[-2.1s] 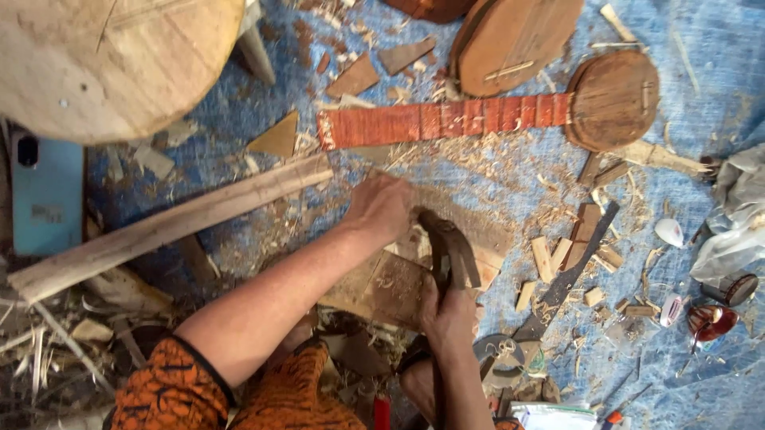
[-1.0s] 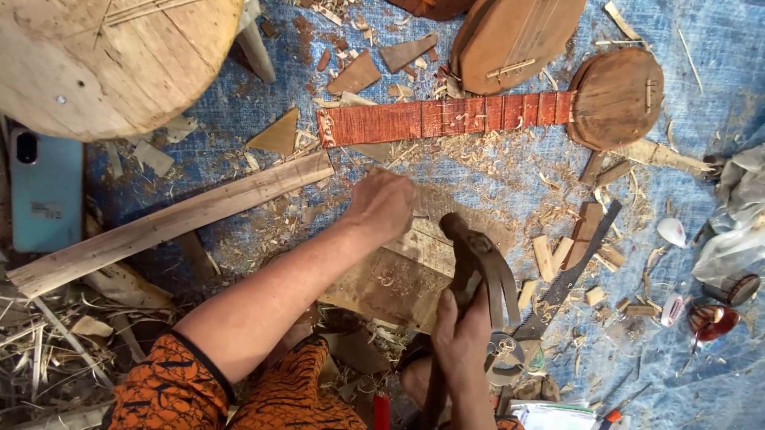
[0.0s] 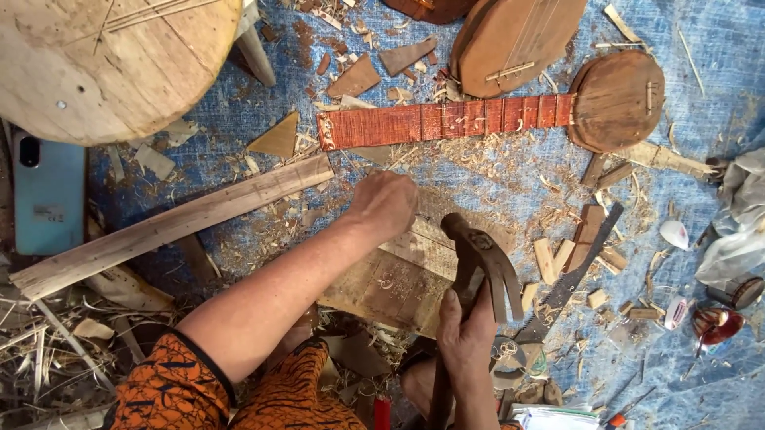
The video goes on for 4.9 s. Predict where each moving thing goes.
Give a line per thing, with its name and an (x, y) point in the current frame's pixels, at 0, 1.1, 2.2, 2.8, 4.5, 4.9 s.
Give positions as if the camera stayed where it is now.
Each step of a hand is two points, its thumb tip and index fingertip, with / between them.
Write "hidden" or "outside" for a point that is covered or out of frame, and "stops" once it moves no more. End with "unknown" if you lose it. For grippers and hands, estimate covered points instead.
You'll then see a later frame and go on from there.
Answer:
claw hammer: (469, 284) (473, 291) (447, 269) (488, 286) (454, 273) (458, 278)
left hand: (399, 198)/(402, 217) (402, 198)/(407, 215) (397, 213)/(404, 218) (432, 222)/(419, 231) (372, 202)/(359, 218) (393, 221)/(404, 218)
right hand: (451, 293)/(468, 270) (451, 300)/(470, 278) (419, 270)/(449, 248) (467, 289)/(486, 268) (438, 284)/(464, 261) (437, 288)/(450, 271)

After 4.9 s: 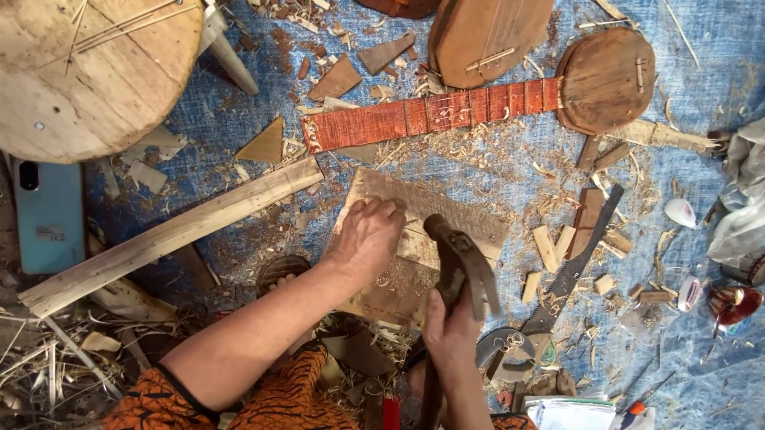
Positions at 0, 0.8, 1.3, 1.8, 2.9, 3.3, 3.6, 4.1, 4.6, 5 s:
claw hammer: (453, 279) (438, 269) (447, 276) (458, 273) (438, 266) (440, 265) (450, 269) (443, 264) stops
left hand: (386, 226)/(396, 223) (386, 217)/(393, 224) (385, 218)/(390, 218) (385, 214)/(397, 219) (390, 222)/(398, 212) (388, 221)/(403, 219) (387, 226)/(396, 223) (400, 223)/(403, 218) (367, 229)/(384, 211) (378, 234)/(395, 200)
right hand: (432, 290)/(445, 272) (420, 278)/(435, 275) (426, 281)/(439, 251) (441, 286)/(463, 256) (422, 279)/(446, 251) (421, 280)/(442, 257) (432, 279)/(449, 253) (430, 277)/(451, 246) (433, 286)/(444, 276) (432, 284)/(446, 271)

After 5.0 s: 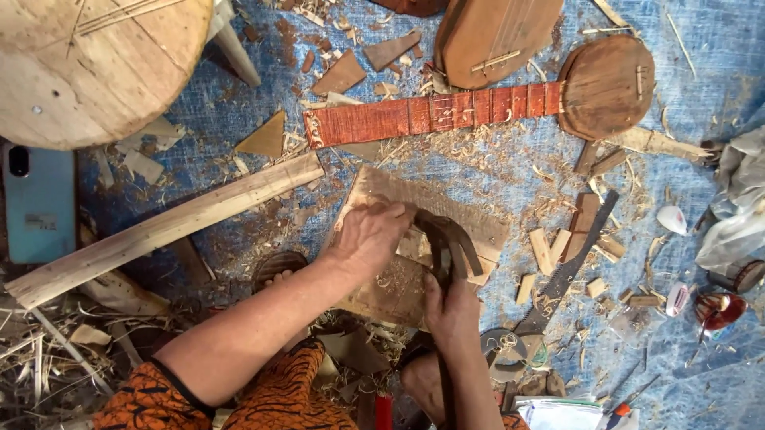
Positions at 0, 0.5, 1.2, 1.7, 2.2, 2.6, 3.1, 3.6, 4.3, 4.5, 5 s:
claw hammer: (445, 265) (449, 274) (437, 271) (457, 280) (513, 272) (599, 319) (496, 337) (474, 312) (467, 317) (461, 316) (469, 312)
thin metal nail: hidden hidden hidden hidden hidden hidden hidden (449, 261) (432, 256) stops
left hand: (379, 231)/(397, 197) (397, 235)/(415, 220) (384, 235)/(411, 213) (383, 241)/(416, 220) (389, 249)/(412, 235) (420, 245)/(426, 244) (474, 239)/(487, 238) (440, 263)/(444, 257) (420, 258)/(422, 256) (420, 256)/(421, 252) (417, 258)/(426, 249)
right hand: (432, 283)/(447, 271) (435, 289)/(454, 263) (425, 287)/(434, 273) (441, 293)/(452, 268) (493, 293)/(510, 261) (575, 343)/(593, 338) (482, 349)/(491, 339) (460, 331)/(472, 298) (453, 333)/(461, 325) (449, 329)/(457, 308) (455, 328)/(462, 303)

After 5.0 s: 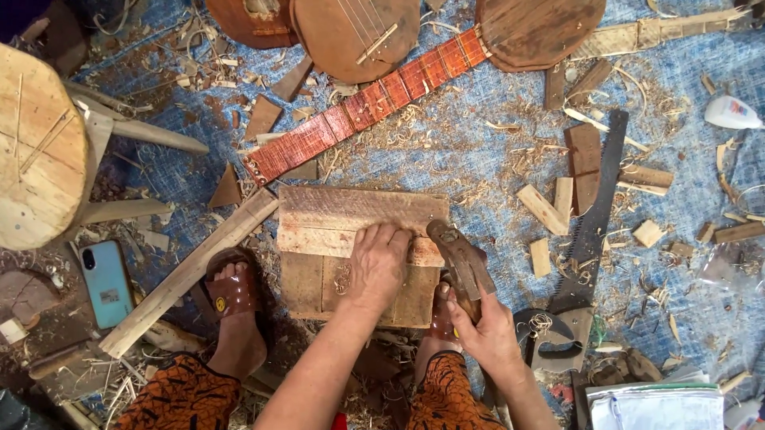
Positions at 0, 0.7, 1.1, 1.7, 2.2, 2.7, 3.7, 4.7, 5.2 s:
claw hammer: (467, 287) (457, 286) (462, 286) (466, 287) (460, 287) (472, 287) (453, 273) (461, 272) (475, 271)
thin metal nail: (420, 235) (411, 234) (418, 237) (421, 234) (419, 235) (423, 236) hidden (414, 227) (415, 220)
right hand: (451, 306)/(459, 278) (446, 308)/(459, 284) (449, 307)/(458, 302) (450, 309)/(462, 292) (447, 309)/(457, 287) (453, 309)/(471, 270) (445, 294)/(462, 267) (444, 291)/(457, 256) (454, 296)/(462, 292)

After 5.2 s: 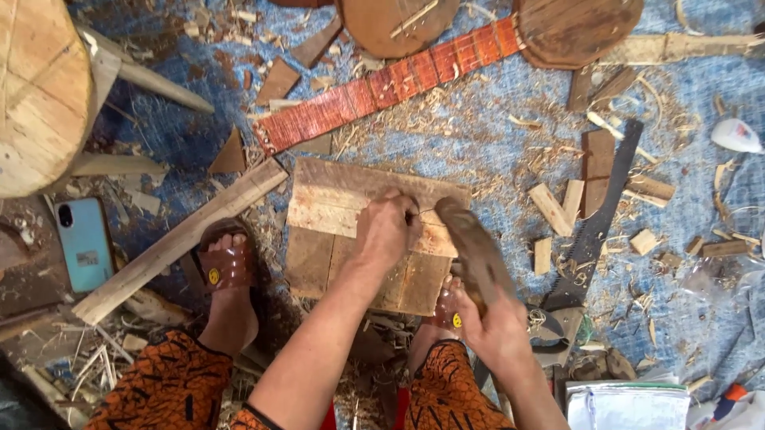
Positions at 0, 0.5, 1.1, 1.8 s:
right hand: (459, 292)/(467, 289) (470, 285)/(482, 262) (456, 289)/(471, 270) (464, 294)/(478, 258)

